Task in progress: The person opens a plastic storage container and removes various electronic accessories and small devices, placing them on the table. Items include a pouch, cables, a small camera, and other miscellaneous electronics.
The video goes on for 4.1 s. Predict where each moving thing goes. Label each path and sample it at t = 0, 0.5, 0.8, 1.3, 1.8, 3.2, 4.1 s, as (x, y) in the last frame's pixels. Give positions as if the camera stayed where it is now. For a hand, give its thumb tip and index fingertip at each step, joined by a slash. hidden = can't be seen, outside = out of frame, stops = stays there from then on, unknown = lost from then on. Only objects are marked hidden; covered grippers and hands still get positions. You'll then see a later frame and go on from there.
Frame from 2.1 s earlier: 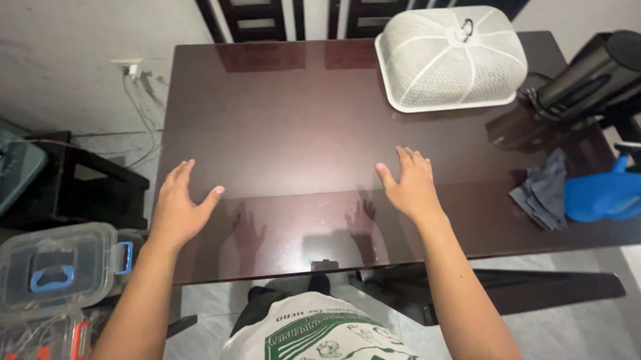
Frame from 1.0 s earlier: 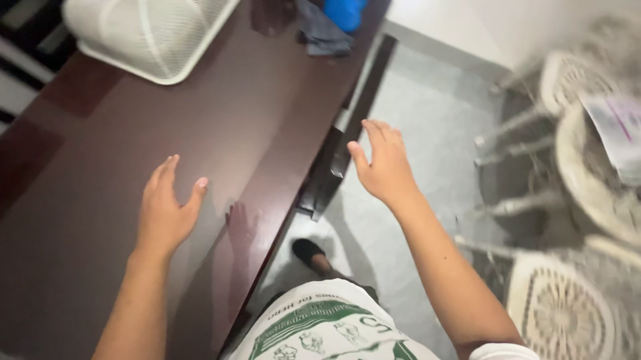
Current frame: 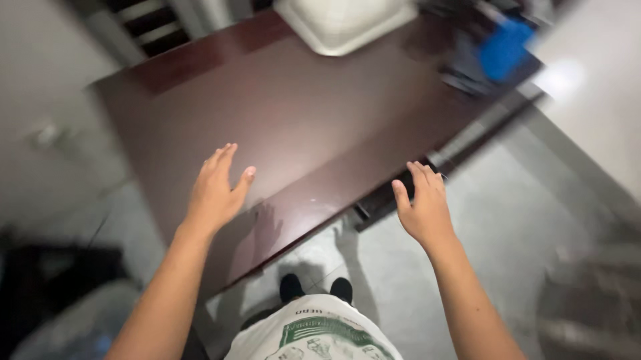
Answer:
clear plastic storage box with blue latches: (85, 328) (85, 328) (85, 328) (97, 343) (117, 338) (107, 319) (153, 239)
clear plastic lid with blue handle: (82, 325) (82, 325) (82, 325) (94, 343) (115, 338) (104, 318) (152, 234)
left hand: (250, 172)/(232, 146) outside outside outside outside outside outside
right hand: (397, 184)/(410, 164) (158, 233)/(152, 208) (78, 321)/(56, 295) (75, 323)/(56, 296) (79, 329)/(101, 315) (66, 295)/(78, 282) (124, 202)/(134, 198)

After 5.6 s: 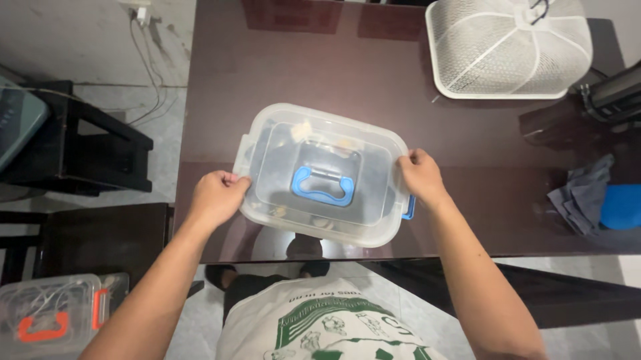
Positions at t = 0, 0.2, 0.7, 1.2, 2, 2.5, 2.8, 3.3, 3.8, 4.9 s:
clear plastic storage box with blue latches: (324, 180) (324, 180) (326, 178) (324, 182) (325, 179) (349, 142) (357, 127) (351, 122) stops
clear plastic lid with blue handle: (324, 175) (324, 175) (327, 173) (325, 177) (327, 175) (351, 136) (360, 119) (358, 97) (188, 125) (371, 240)
left hand: (247, 180)/(236, 185) (250, 177)/(233, 183) (257, 167)/(244, 154) (258, 156)/(248, 142) (261, 149)/(255, 138) (286, 113)/(280, 107) (298, 94)/(289, 91) (278, 76)/(273, 64) (113, 59)/(166, 80) (298, 243)/(299, 244)
right hand: (402, 159)/(402, 159) (400, 164)/(410, 157) (398, 195)/(417, 190) (393, 210)/(413, 209) (389, 211)/(409, 212) (413, 170)/(434, 171) (421, 152)/(440, 155) (434, 141)/(451, 143) (251, 193)/(272, 193) (461, 267)/(456, 242)

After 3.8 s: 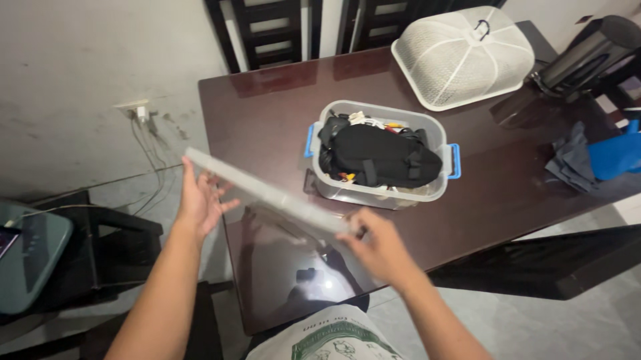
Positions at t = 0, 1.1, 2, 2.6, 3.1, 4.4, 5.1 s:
clear plastic storage box with blue latches: (381, 157) (381, 157) (381, 157) (381, 157) (387, 156) (429, 154) (428, 155)
clear plastic lid with blue handle: (268, 195) (433, 251) (474, 217) (463, 214) (522, 204) stops
black fabric pouch with straps: (383, 155) (383, 155) (383, 155) (383, 155) (383, 155) (428, 146) (313, 164)
left hand: (181, 159)/(214, 165) (366, 276)/(365, 277) (445, 246)/(436, 248) (413, 243)/(403, 239) (298, 190)/(301, 190) (366, 150)/(352, 142) (321, 189)/(316, 179)
right hand: (339, 237)/(359, 231) (523, 248)/(506, 228) (517, 224)/(521, 229) (504, 206)/(510, 208) (443, 186)/(459, 176) (445, 180)/(477, 160) (334, 198)/(340, 195)

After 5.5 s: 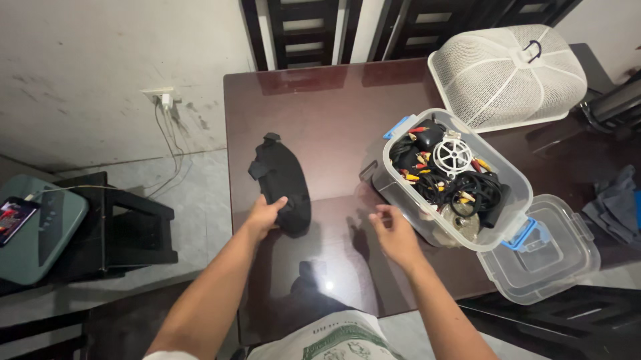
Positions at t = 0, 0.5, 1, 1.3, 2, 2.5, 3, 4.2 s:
black fabric pouch with straps: (281, 186) (286, 160) (296, 153) stops
small glossy black cube device: (431, 135) (431, 135) (431, 132) (426, 130) (428, 128) (453, 119) (353, 126) (329, 140)
left hand: (285, 199)/(279, 195) (280, 180)/(259, 171) (312, 201)/(298, 191) (329, 201)/(318, 192) (345, 201)/(335, 194) (346, 197)/(338, 190) (313, 211)/(300, 186) (282, 173)/(277, 165)
right hand: (372, 216)/(379, 207) (435, 185)/(448, 175) (422, 148)/(443, 118) (417, 144)/(441, 121) (418, 143)/(442, 125) (444, 129)/(471, 108) (346, 136)/(369, 111) (313, 144)/(338, 128)

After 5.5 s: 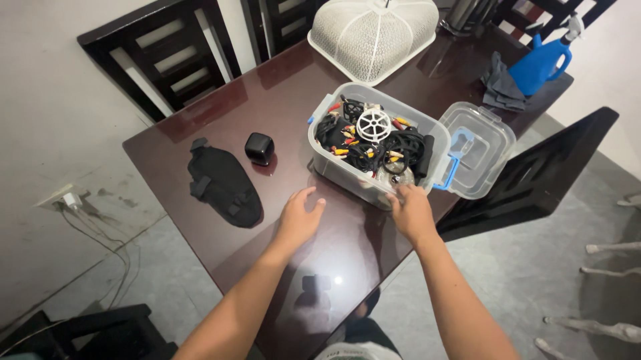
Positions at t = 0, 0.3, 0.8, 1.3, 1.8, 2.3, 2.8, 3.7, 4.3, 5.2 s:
clear plastic storage box with blue latches: (379, 145) (375, 154) (373, 167) (367, 181) (366, 178) (365, 183) stops
bundled black RCA cable: (363, 156) (363, 156) (363, 156) (363, 156) (363, 156) (353, 188) (294, 244) (263, 247) (267, 199) (264, 220)
left hand: (322, 201)/(312, 188) (323, 199)/(312, 186) (325, 203)/(324, 178) (318, 214)/(320, 189) (315, 214)/(314, 187) (322, 213)/(309, 183) (290, 246)/(297, 241) (254, 245)/(260, 244) (262, 203)/(265, 200) (262, 225)/(265, 218)
right hand: (390, 196)/(395, 190) (391, 208)/(396, 201) (390, 226)/(396, 218) (382, 228)/(396, 222) (349, 196)/(353, 184) (358, 187)/(371, 182) (301, 246)/(301, 249) (270, 245)/(273, 233) (316, 212)/(317, 208) (276, 223)/(279, 218)

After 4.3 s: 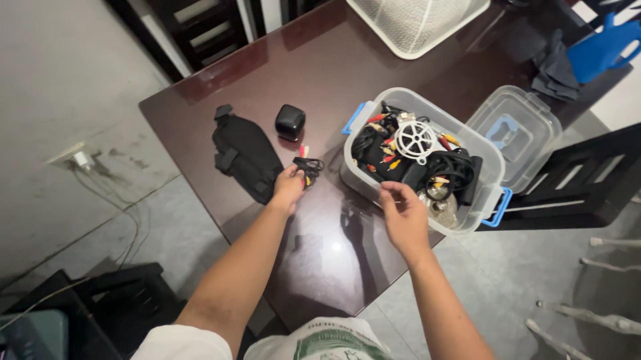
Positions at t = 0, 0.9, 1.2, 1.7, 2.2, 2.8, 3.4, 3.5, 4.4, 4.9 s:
bundled black RCA cable: (306, 168) (315, 193) (319, 202) (307, 169) (306, 159) (298, 158) stops
bundled black RCA cable: (368, 141) (368, 141) (368, 141) (368, 141) (369, 139) (341, 117) (255, 146) (261, 144) (272, 134) (272, 134)
white plastic spoked wheel: (416, 139) (416, 139) (416, 139) (416, 139) (416, 139) (416, 139) (416, 139) (416, 139) (412, 138) (362, 146)
left hand: (302, 173)/(304, 169) (312, 199)/(315, 191) (310, 206)/(316, 202) (300, 171)/(303, 167) (306, 168)/(301, 154) (333, 141)/(329, 114) (268, 145)/(270, 152) (273, 145)/(273, 152) (318, 155)/(303, 140) (363, 147)/(365, 137)
right hand: (383, 193)/(382, 188) (331, 199)/(330, 192) (322, 206)/(323, 192) (366, 155)/(374, 145) (365, 137)/(379, 131) (349, 126)/(354, 107) (378, 143)/(373, 138) (391, 144)/(388, 140) (399, 149)/(429, 129) (357, 166)/(378, 131)

